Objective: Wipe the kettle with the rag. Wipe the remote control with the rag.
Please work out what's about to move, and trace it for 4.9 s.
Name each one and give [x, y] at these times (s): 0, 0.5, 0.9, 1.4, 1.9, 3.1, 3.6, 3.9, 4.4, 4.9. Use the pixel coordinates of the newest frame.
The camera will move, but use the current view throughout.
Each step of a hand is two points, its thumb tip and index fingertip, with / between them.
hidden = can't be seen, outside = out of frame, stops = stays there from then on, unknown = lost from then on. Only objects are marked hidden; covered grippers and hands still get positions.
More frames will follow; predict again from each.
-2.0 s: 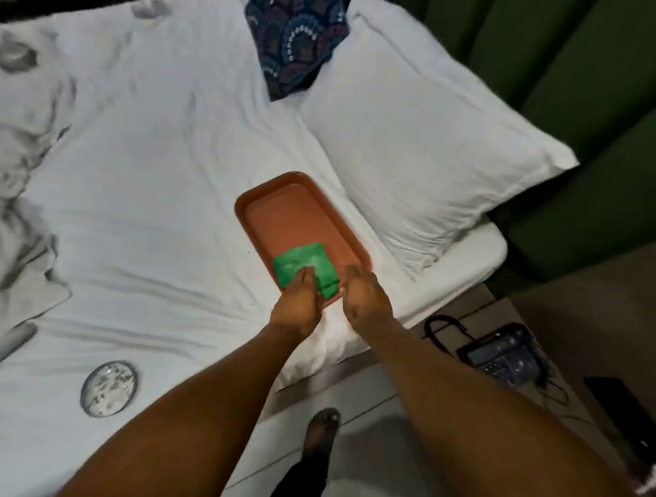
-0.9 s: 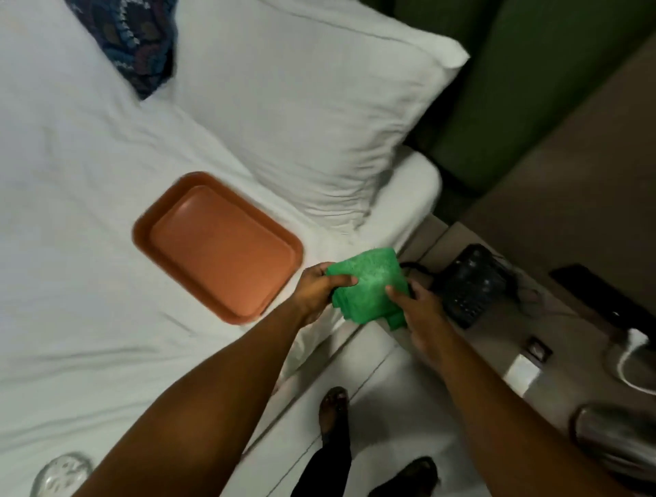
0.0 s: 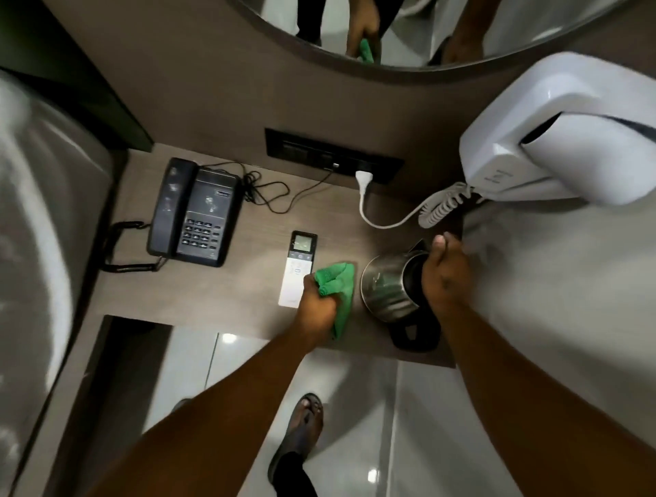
green rag: [337, 291] [394, 257] [397, 253] [384, 280] [380, 276] [299, 240] [297, 235] [293, 250] [295, 241] [294, 258]
left hand: [335, 298]/[333, 280] [392, 261]/[395, 250] [400, 255]/[400, 248] [381, 271]/[377, 256] [398, 301]/[391, 277] [303, 304]/[279, 280] [304, 305]/[281, 290] [302, 308]/[282, 292] [304, 307]/[282, 291] [299, 306]/[262, 281]
right hand: [442, 238]/[443, 239] [448, 240]/[448, 234] [446, 241]/[447, 235] [451, 239]/[451, 234] [452, 241]/[452, 235] [309, 263]/[295, 232] [303, 248]/[297, 231] [301, 259]/[295, 243] [302, 255]/[295, 239] [302, 259]/[300, 248]

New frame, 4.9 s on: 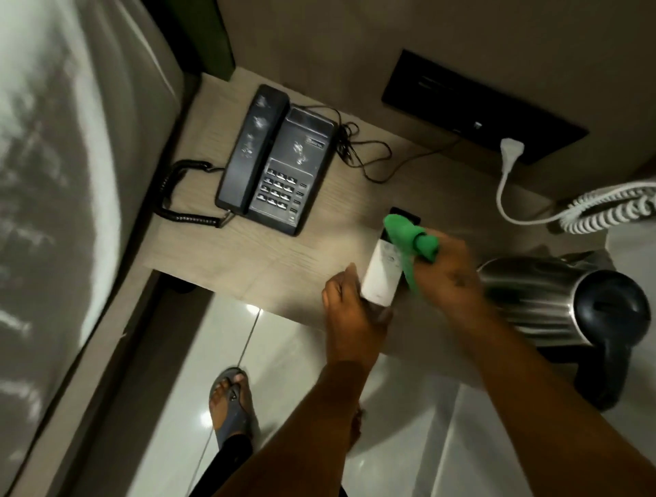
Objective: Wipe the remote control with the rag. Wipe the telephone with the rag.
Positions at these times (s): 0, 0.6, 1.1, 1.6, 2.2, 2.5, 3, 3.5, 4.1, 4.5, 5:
green rag: [409, 243] [311, 136] [311, 119] [309, 124] [309, 111] [311, 160] [243, 130] [272, 100] [299, 120] [310, 106] [283, 192]
left hand: [391, 306]/[346, 264] [308, 222]/[216, 177] [304, 219]/[223, 180] [300, 222]/[222, 182] [302, 224]/[222, 179] [303, 222]/[222, 178] [284, 207]/[224, 175] [302, 228]/[224, 180] [302, 225]/[222, 180] [302, 226]/[220, 179] [226, 193]/[196, 168]
right hand: [412, 246]/[410, 230] [280, 163]/[301, 135] [303, 133]/[305, 118] [299, 131]/[298, 115] [299, 129]/[301, 110] [311, 190]/[298, 168] [234, 156]/[236, 125] [280, 107]/[274, 92] [302, 147]/[294, 126] [318, 123]/[313, 111] [289, 172]/[272, 152]

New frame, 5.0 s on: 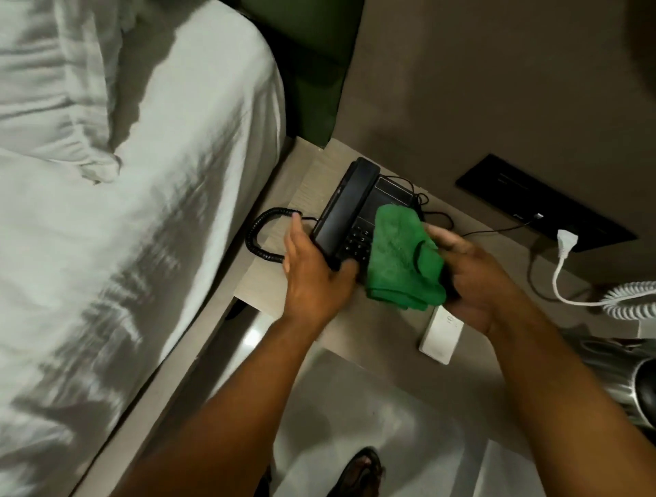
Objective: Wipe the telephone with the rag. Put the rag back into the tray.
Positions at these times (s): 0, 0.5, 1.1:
green rag: [404, 258] outside outside
left hand: [344, 249]/[311, 222] outside outside
right hand: [413, 244]/[398, 225] outside outside

